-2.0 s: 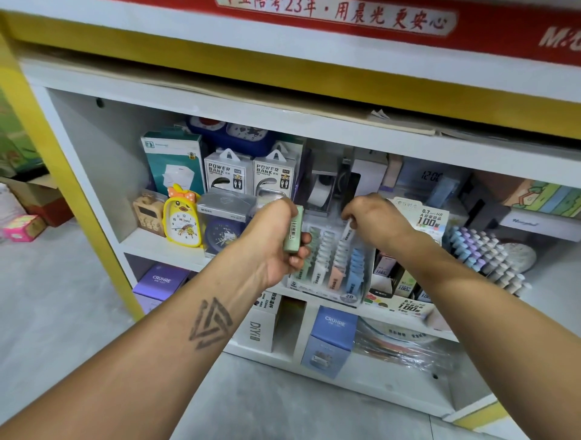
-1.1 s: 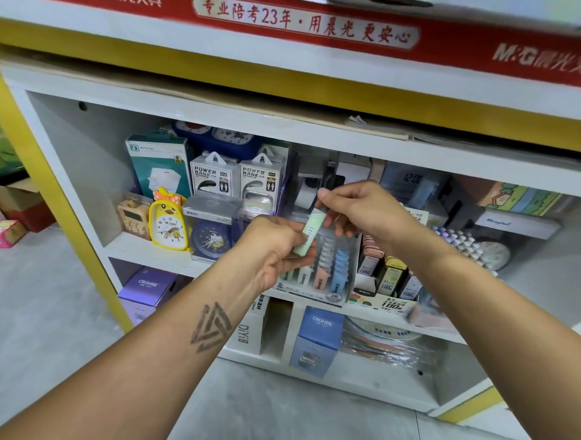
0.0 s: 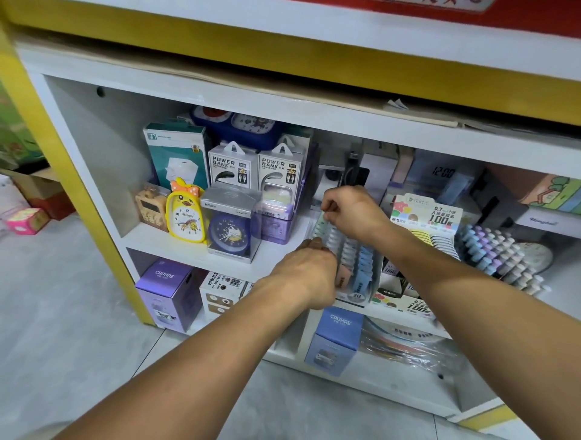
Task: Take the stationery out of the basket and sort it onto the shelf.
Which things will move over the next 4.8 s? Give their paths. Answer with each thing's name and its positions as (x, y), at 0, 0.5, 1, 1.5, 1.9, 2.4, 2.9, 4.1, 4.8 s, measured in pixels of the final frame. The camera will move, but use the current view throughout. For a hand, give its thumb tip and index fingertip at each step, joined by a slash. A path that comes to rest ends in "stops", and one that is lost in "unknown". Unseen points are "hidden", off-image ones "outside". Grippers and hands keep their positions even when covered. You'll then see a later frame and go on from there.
blue eraser: hidden hidden outside outside outside outside outside (403, 290) (382, 230)
pale pinkish-grey pen: hidden hidden outside outside outside outside outside (362, 322) (332, 263)
purple pen: hidden hidden outside outside outside outside outside (392, 242) (322, 248)
white eraser: hidden hidden hidden hidden hidden hidden outside (357, 243) (313, 225)
pale green eraser: hidden hidden hidden hidden hidden hidden hidden (320, 309) (301, 279)
left hand: (323, 280)/(325, 259) (322, 277)/(326, 260) (355, 371)/(356, 366) outside outside outside outside (373, 285)/(374, 284) (337, 241)/(332, 246)
right hand: (329, 215)/(325, 212) (337, 209)/(327, 205) (395, 384)/(378, 385) outside outside outside outside (379, 300)/(372, 273) (390, 215)/(390, 217)

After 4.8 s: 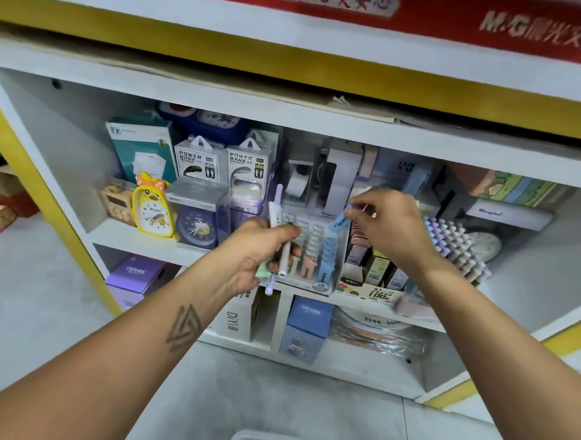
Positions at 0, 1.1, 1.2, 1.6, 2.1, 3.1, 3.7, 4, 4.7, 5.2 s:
blue eraser: (340, 221) (330, 235) (330, 237) hidden hidden hidden hidden hidden hidden hidden
pale pinkish-grey pen: (286, 252) (293, 253) (293, 253) (297, 255) (384, 242) (469, 285) (462, 286) hidden hidden hidden
purple pen: (274, 238) (278, 236) (278, 236) (281, 233) (318, 233) (416, 270) (418, 268) (444, 276) (509, 302) (438, 260)
purple pen: hidden hidden hidden hidden hidden (367, 310) (370, 312) (380, 318) (386, 288) (369, 254)
white eraser: (275, 218) (283, 222) (283, 222) (289, 222) (315, 222) (401, 272) (404, 271) (423, 283) (408, 269) (374, 226)
pale green eraser: (263, 269) (267, 275) (267, 274) (267, 275) (291, 275) (365, 301) (368, 300) (377, 311) (371, 309) (362, 282)
left hand: (298, 232)/(294, 238) (308, 233)/(303, 244) (308, 234)/(303, 244) (314, 236)/(310, 242) (348, 236)/(334, 244) (410, 272)/(407, 277) (412, 273)/(412, 277) (432, 288)/(432, 290) (433, 278)/(424, 277) (401, 234)/(396, 236)
right hand: (349, 207)/(349, 209) (333, 225)/(333, 228) (334, 228)/(332, 229) (313, 207)/(311, 214) (396, 199)/(398, 196) (452, 260)/(464, 258) (445, 266)/(452, 269) (446, 241)/(439, 236) (468, 238)/(478, 234) (403, 301)/(407, 283)

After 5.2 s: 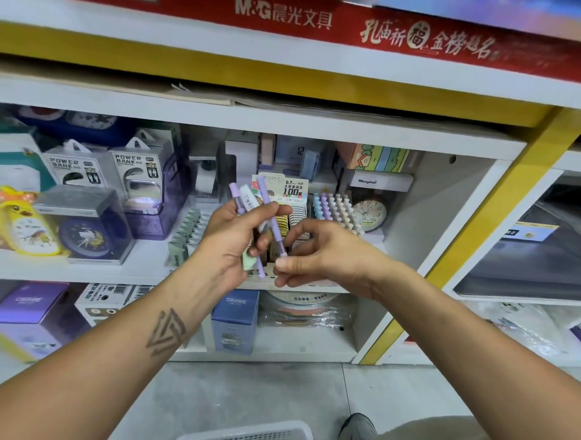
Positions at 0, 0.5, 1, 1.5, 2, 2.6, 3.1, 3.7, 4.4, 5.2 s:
purple pen: (273, 220) (346, 212) (332, 238) (329, 237) hidden hidden hidden hidden hidden hidden
purple pen: (248, 230) (265, 269) (283, 287) (280, 281) (313, 235) (329, 245) hidden hidden hidden hidden
white eraser: (252, 205) (281, 248) (297, 252) (302, 253) (298, 262) (291, 251) (274, 228) (221, 201) (207, 203) (204, 211)
pale green eraser: (249, 259) (258, 279) (275, 294) (267, 295) (259, 299) (262, 286) (234, 279) (172, 246) (157, 241) (168, 244)
left hand: (277, 209)/(275, 211) (297, 249)/(292, 250) (307, 276)/(310, 266) (310, 276)/(311, 275) (302, 284)/(300, 286) (294, 263)/(296, 260) (276, 234)/(273, 234) (174, 215)/(191, 218) (158, 223)/(166, 220) (170, 223)/(171, 217)
right hand: (277, 267)/(286, 251) (368, 172)/(365, 169) (333, 226)/(335, 222) (327, 218)/(323, 217) (343, 198)/(338, 196) (329, 233)/(338, 232) (280, 224)/(281, 225) (238, 208)/(238, 203) (222, 206)/(215, 196) (214, 205)/(204, 200)

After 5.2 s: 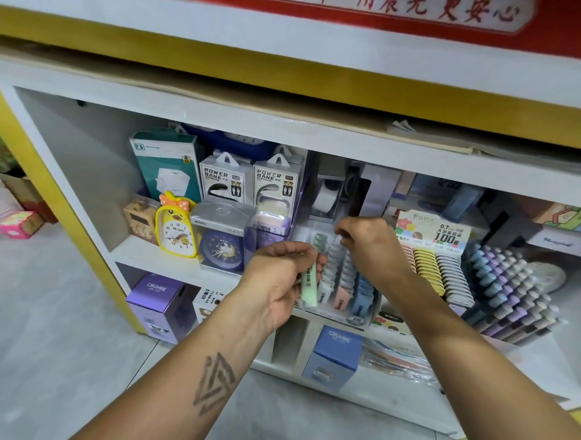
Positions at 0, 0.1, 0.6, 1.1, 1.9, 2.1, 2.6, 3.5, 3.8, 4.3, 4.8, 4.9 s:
pale green eraser: (310, 281) (310, 278) (324, 243) (341, 215) (317, 234) (320, 235) hidden hidden hidden hidden hidden hidden
left hand: (314, 258)/(315, 251) (311, 257)/(314, 249) (307, 242)/(303, 231) (323, 274)/(328, 254) (318, 290)/(327, 267) (318, 291)/(327, 268) (315, 290)/(326, 273) outside outside outside outside outside
right hand: (348, 238)/(338, 231) (350, 241)/(338, 237) (329, 230)/(324, 239) (352, 212)/(354, 202) (331, 229)/(319, 223) (335, 230)/(325, 226) (334, 230)/(319, 221) outside outside outside outside outside

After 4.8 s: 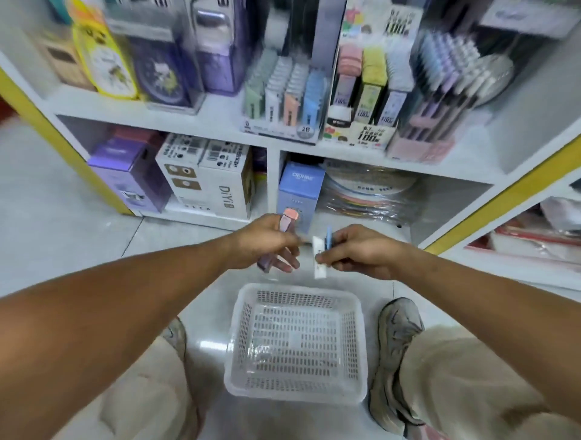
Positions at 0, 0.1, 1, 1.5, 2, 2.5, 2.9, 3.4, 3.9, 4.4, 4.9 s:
pink pencil lead case: (278, 239) (282, 228) (322, 133) (370, 37) (351, 40) hidden hidden hidden hidden hidden hidden
blue eraser: (329, 240) (331, 220) (307, 133) (291, 79) (304, 79) (316, 70) (294, 40) (298, 51) (324, 30) (315, 67) hidden
white eraser: (320, 258) (318, 240) (324, 114) (287, 113) (292, 103) (288, 96) (268, 75) (249, 78) (254, 81) (255, 79) (260, 59)
left hand: (301, 242)/(296, 245) (314, 224)/(316, 228) (365, 142)/(367, 137) (296, 85)/(306, 87) (308, 83)/(312, 85) (320, 78)/(318, 79) (306, 57)/(298, 57) (270, 42)/(276, 59) (251, 64)/(276, 62) (251, 67)/(270, 67) (259, 60)/(271, 44)
right hand: (317, 265)/(320, 260) (316, 247)/(318, 242) (325, 114)/(330, 109) (377, 25)/(377, 18) (365, 46)/(363, 49) (321, 47)/(322, 48) (309, 64)/(310, 59) (323, 51)/(321, 43) (346, 8)/(340, 1) (324, 48)/(315, 49) (293, 27)/(289, 35)

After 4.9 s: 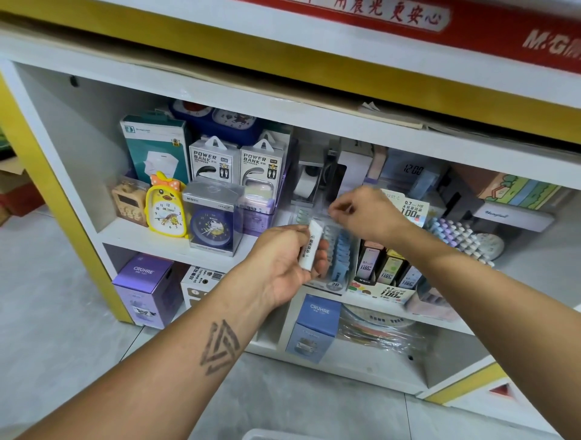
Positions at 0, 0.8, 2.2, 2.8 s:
white eraser: (310, 245) (331, 228) hidden hidden
left hand: (308, 242)/(319, 232) (334, 276)/(325, 263) (334, 266)/(328, 231) (419, 276)/(411, 235)
right hand: (331, 210)/(327, 214) (347, 213)/(337, 212) (364, 255)/(380, 221) (436, 273)/(459, 234)

